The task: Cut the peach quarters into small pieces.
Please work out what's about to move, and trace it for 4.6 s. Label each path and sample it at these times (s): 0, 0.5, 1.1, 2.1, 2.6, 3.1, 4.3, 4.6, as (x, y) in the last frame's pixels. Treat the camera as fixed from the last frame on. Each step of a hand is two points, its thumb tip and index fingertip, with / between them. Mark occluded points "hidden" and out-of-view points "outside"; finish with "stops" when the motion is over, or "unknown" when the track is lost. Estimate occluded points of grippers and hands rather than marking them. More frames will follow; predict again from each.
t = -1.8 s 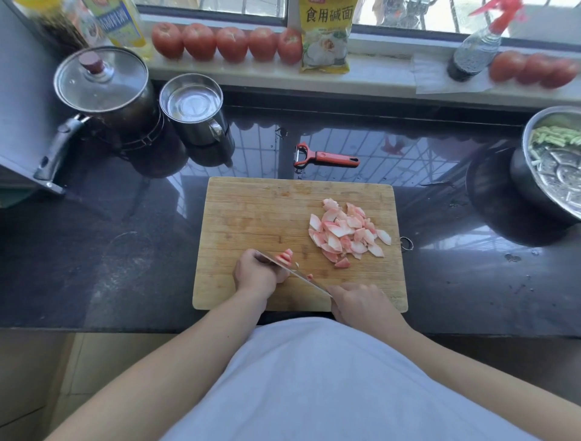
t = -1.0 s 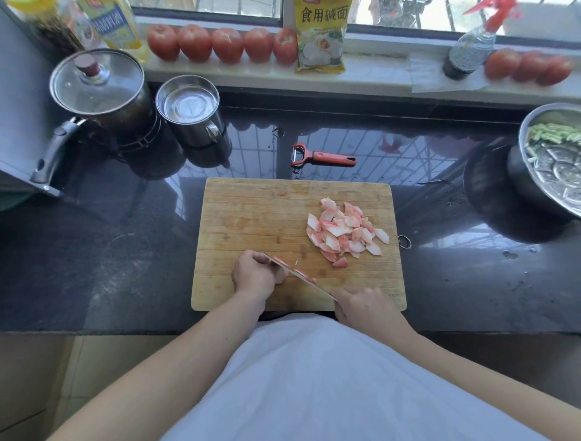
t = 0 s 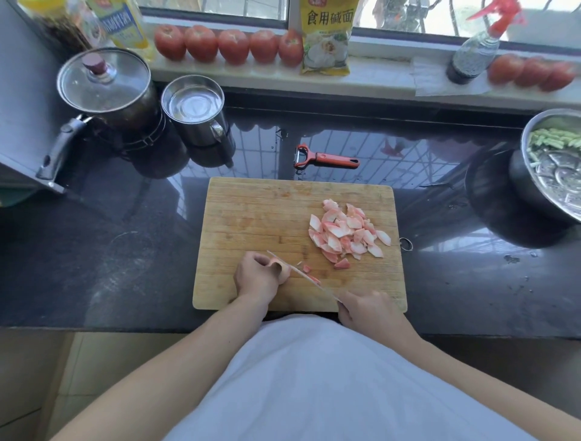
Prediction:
steel cleaver with wooden handle: (306, 276) (299, 275) (302, 275) (282, 267) (300, 274) stops
right hand: (347, 310)/(346, 311) (334, 300)/(339, 308) (342, 309)/(343, 314) (326, 292)/(321, 292) (337, 305)/(343, 314) (345, 309)/(349, 317) (335, 299)/(341, 311) (343, 305)/(347, 314)

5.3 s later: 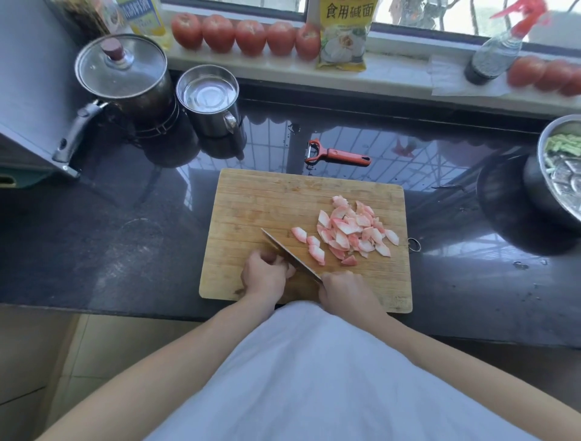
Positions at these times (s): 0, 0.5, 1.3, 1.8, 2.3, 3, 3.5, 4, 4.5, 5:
steel cleaver with wooden handle: (292, 257) (307, 270) (311, 252) (310, 267) (291, 252) (310, 267) (307, 254) (308, 267) (308, 260) (305, 266)
right hand: (329, 287)/(329, 296) (340, 296)/(344, 303) (342, 283)/(342, 294) (345, 294)/(349, 302) (324, 281)/(326, 287) (347, 298)/(350, 308) (337, 286)/(340, 297) (345, 293)/(348, 304) (341, 292)/(343, 304) (346, 295)/(345, 304)

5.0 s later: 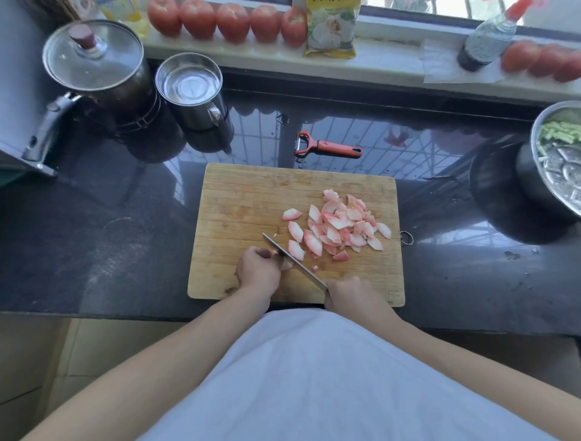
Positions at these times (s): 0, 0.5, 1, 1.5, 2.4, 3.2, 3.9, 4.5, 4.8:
steel cleaver with wooden handle: (296, 263) (294, 251) (297, 266) (280, 246) (300, 268) (293, 250) (278, 241) (293, 265) (272, 243)
left hand: (286, 251)/(273, 254) (279, 255)/(275, 254) (283, 259)/(271, 256) (280, 256)/(274, 254) (275, 260)/(280, 284) stops
right hand: (337, 292)/(337, 300) (325, 283)/(326, 295) (334, 297)/(336, 305) (314, 277)/(315, 288) (331, 295)/(339, 308) (319, 281)/(328, 297) (302, 271)/(308, 284) (324, 291)/(330, 303) (302, 273)/(304, 277)

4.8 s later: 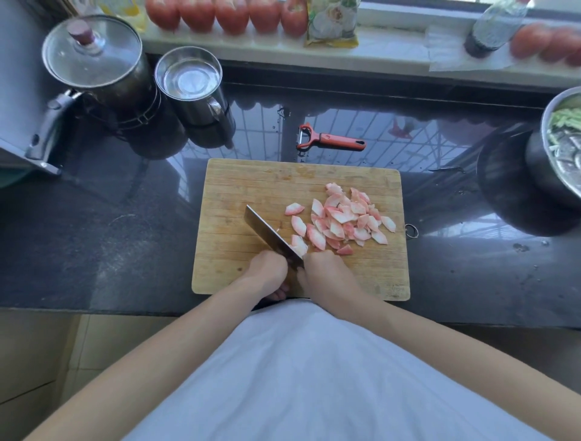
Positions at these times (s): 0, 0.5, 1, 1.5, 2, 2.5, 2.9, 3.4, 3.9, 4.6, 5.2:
steel cleaver with wooden handle: (274, 238) (294, 258) (278, 243) (295, 259) (297, 263) (281, 252) (296, 252) (342, 239) (350, 244) (347, 259) (353, 261)
left hand: (280, 259)/(287, 279) (281, 263)/(287, 279) (282, 262)/(288, 276) (280, 262)/(286, 279) (279, 264)/(286, 280) (282, 258)/(289, 279) (278, 259)/(286, 272) (286, 242)/(295, 242) (272, 216)/(287, 218) (315, 264)/(328, 263) (325, 261)/(334, 250)
right hand: (306, 268)/(307, 272) (327, 285)/(332, 297) (311, 272)/(311, 274) (325, 285)/(334, 298) (330, 289)/(340, 301) (314, 281)/(316, 287) (324, 277)/(331, 287) (374, 270)/(369, 272) (406, 281)/(403, 271) (403, 297)/(392, 288) (407, 300)/(398, 291)

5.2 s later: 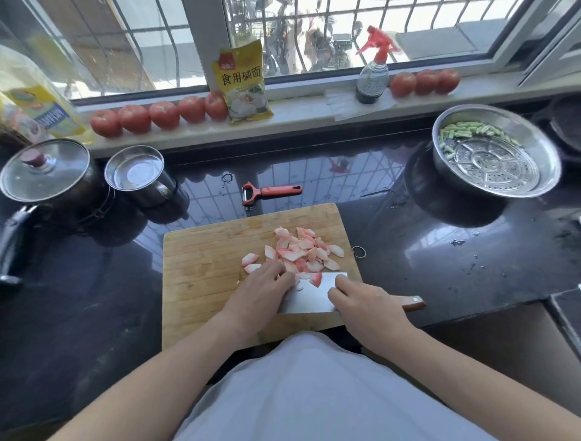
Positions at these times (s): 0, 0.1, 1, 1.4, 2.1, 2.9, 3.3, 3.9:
steel cleaver with wooden handle: (307, 293) (310, 296) (313, 300) (315, 310) (264, 286) (274, 262) (280, 267) (217, 275)
left hand: (283, 299)/(288, 287) (280, 289)/(288, 283) (312, 275)/(305, 252) (285, 219)/(277, 240) (178, 321)/(179, 300) unknown
right hand: (363, 316)/(350, 309) (366, 317)/(351, 310) (380, 320)/(364, 316) (375, 333)/(365, 319) (280, 319)/(277, 326) (285, 291)/(274, 293) (292, 316)/(278, 287) (239, 329)/(229, 298)

